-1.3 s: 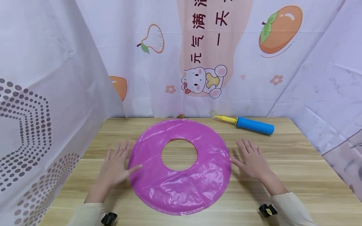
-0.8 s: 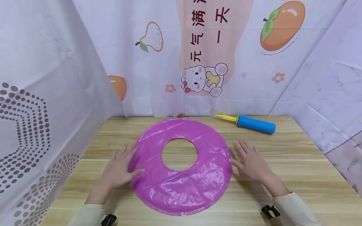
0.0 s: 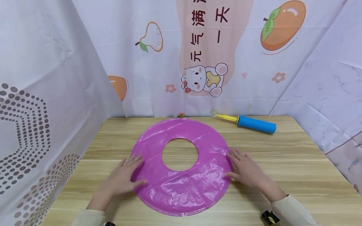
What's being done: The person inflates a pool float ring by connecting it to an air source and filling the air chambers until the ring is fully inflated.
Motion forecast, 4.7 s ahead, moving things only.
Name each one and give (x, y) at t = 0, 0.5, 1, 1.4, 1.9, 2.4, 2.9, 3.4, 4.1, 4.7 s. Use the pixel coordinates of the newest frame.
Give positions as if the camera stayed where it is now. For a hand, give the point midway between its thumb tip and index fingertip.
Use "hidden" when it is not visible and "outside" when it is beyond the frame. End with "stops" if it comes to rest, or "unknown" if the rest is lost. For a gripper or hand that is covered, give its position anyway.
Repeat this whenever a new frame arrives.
left hand: (143, 172) (146, 179) (151, 187) (150, 189) (150, 189) (150, 189) (150, 185) (146, 184) (141, 189) (141, 175)
right hand: (225, 166) (222, 171) (213, 181) (215, 182) (217, 181) (216, 182) (215, 177) (218, 175) (218, 169) (219, 165)

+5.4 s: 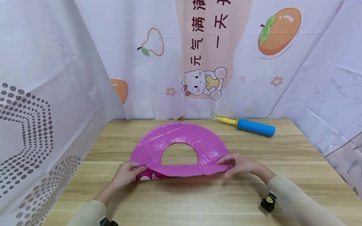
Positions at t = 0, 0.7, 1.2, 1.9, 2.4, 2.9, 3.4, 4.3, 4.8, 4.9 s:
pink inflatable swim ring: (180, 169) (180, 167) (180, 156) (179, 136) (180, 125) (180, 120) (180, 119) (182, 122) (182, 125) (182, 126)
left hand: (140, 173) (139, 172) (135, 160) (126, 137) (121, 120) (115, 108) (100, 101) (136, 113) (140, 121) (141, 123)
right hand: (220, 171) (220, 161) (221, 149) (227, 127) (234, 112) (245, 103) (261, 101) (225, 111) (220, 117) (219, 119)

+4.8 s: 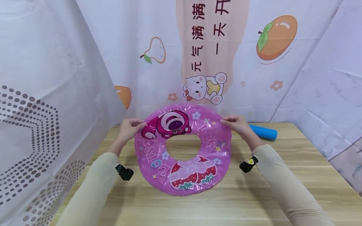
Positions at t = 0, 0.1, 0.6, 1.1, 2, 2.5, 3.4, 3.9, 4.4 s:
pink inflatable swim ring: (183, 129) (183, 129) (183, 128) (183, 127) (183, 136) (179, 141) (179, 141) (178, 141) (175, 140)
left hand: (143, 125) (143, 126) (144, 131) (143, 131) (136, 148) (133, 150) (149, 173) (149, 177) (144, 173)
right hand: (221, 121) (220, 123) (218, 127) (219, 129) (221, 136) (220, 141) (220, 158) (219, 162) (217, 166)

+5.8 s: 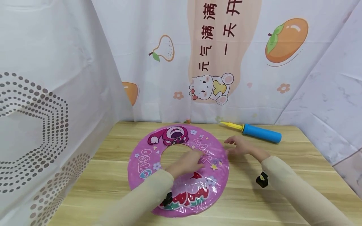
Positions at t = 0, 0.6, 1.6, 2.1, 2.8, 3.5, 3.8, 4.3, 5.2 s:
blue and yellow hand pump: (255, 132) (257, 132) (255, 133) (256, 134) (257, 134) (257, 137) (254, 139) (255, 145) (260, 154)
left hand: (205, 162) (212, 165) (211, 170) (211, 170) (214, 169) (214, 169) (215, 170) (215, 168) (209, 168)
right hand: (226, 148) (231, 128) (232, 128) (232, 129) (232, 129) (230, 135) (228, 139) (228, 145) (229, 162)

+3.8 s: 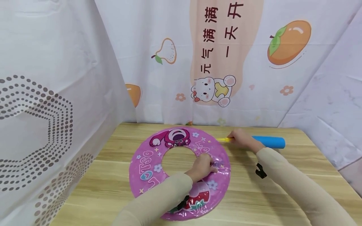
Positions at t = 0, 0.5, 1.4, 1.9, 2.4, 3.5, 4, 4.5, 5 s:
pink inflatable swim ring: (180, 143) (179, 142) (176, 144) (176, 146) (175, 145) (172, 145) stops
blue and yellow hand pump: (256, 141) (257, 148) (261, 156) (261, 156) (260, 150) (258, 157) (258, 160) (255, 160) (255, 165)
left hand: (216, 172) (216, 170) (210, 170) (209, 169) (206, 168) (209, 166) (210, 162) stops
right hand: (230, 141) (230, 148) (230, 164) (229, 167) (228, 164) (224, 163) (224, 162) (222, 161) (221, 164)

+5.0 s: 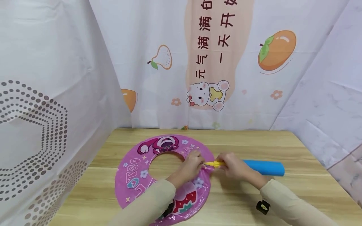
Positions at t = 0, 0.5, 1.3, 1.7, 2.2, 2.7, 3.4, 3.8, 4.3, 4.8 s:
blue and yellow hand pump: (249, 166) (251, 165) (248, 165) (246, 162) (246, 164) (244, 164) (239, 163) stops
left hand: (204, 166) (204, 167) (201, 168) (200, 169) (201, 170) (206, 168) (206, 168) (204, 168) (183, 186) (170, 185)
right hand: (217, 167) (218, 168) (214, 169) (214, 168) (213, 169) (212, 169) (240, 167) (243, 164) stops

